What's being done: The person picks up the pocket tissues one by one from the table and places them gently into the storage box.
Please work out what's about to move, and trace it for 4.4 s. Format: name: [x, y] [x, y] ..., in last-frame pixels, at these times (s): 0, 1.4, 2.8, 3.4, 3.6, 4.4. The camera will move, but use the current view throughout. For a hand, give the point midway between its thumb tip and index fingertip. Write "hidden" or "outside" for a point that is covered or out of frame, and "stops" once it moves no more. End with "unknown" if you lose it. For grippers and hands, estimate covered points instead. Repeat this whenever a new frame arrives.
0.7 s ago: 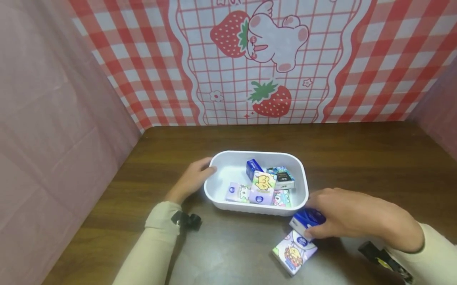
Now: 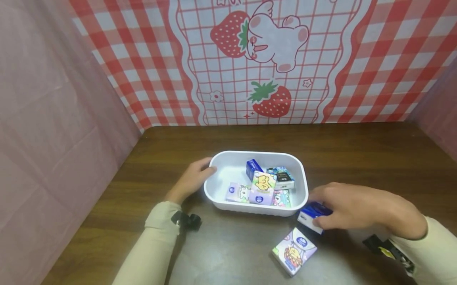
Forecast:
dark blue pocket tissue pack: [314, 216] [322, 203] [323, 191] [324, 186] [324, 185] [324, 180]
right hand: [308, 213] [314, 200] [316, 189] [318, 183] [318, 181] [319, 177]

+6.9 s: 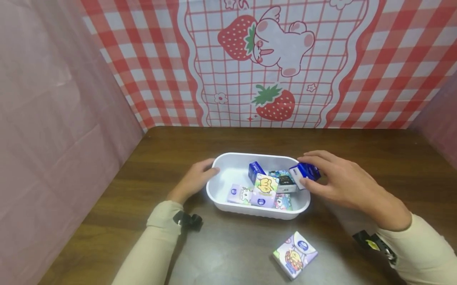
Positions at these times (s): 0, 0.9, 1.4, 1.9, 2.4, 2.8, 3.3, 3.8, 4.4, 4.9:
dark blue pocket tissue pack: [304, 173] [294, 171] [290, 169] [283, 167] [276, 168] [270, 170] [267, 171] [233, 173] stops
right hand: [302, 172] [293, 169] [289, 167] [281, 165] [275, 167] [271, 170] [268, 171] [267, 169] [268, 175] [268, 179]

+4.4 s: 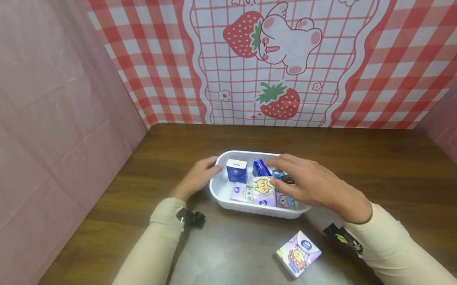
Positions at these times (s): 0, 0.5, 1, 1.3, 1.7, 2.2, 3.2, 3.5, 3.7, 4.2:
right hand: [272, 174] [272, 178] [274, 182] [275, 185] [278, 189] [280, 197] [278, 216] [276, 219] [275, 221] [272, 230]

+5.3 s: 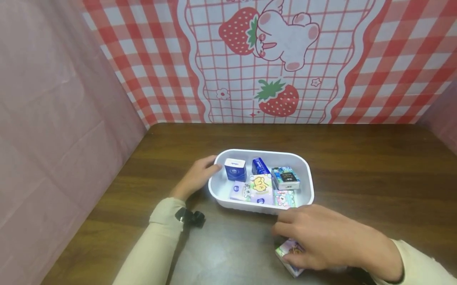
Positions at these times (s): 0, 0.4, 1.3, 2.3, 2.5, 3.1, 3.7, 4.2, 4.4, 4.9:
lilac cartoon pocket tissue pack: [293, 255] [293, 255] [294, 256] [290, 255] [289, 254] [283, 250] [281, 237] [281, 233] [280, 231] [279, 225]
right hand: [281, 249] [285, 257] [289, 261] [285, 257] [284, 257] [279, 251] [274, 237] [274, 232] [273, 229] [275, 221]

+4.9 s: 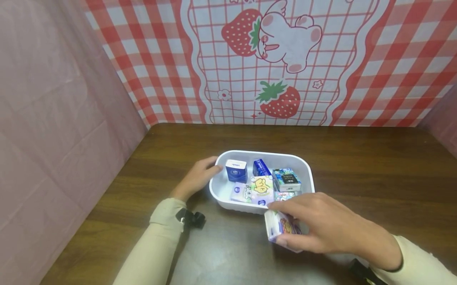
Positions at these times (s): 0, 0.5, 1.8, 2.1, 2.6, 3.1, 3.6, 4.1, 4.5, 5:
lilac cartoon pocket tissue pack: [282, 227] [283, 219] [290, 187] [292, 183] [293, 185] [293, 185] [289, 192] stops
right hand: [277, 223] [279, 217] [291, 186] [293, 182] [291, 184] [292, 184] [292, 185] [293, 187] stops

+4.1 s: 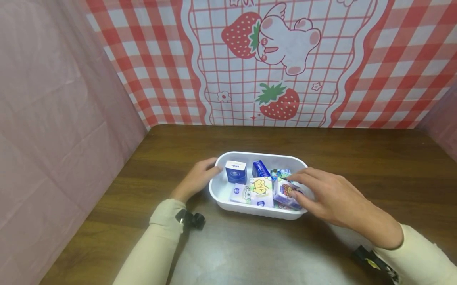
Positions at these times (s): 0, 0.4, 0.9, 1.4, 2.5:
right hand: [292, 188] [293, 189] [293, 190] [300, 183] [323, 166]

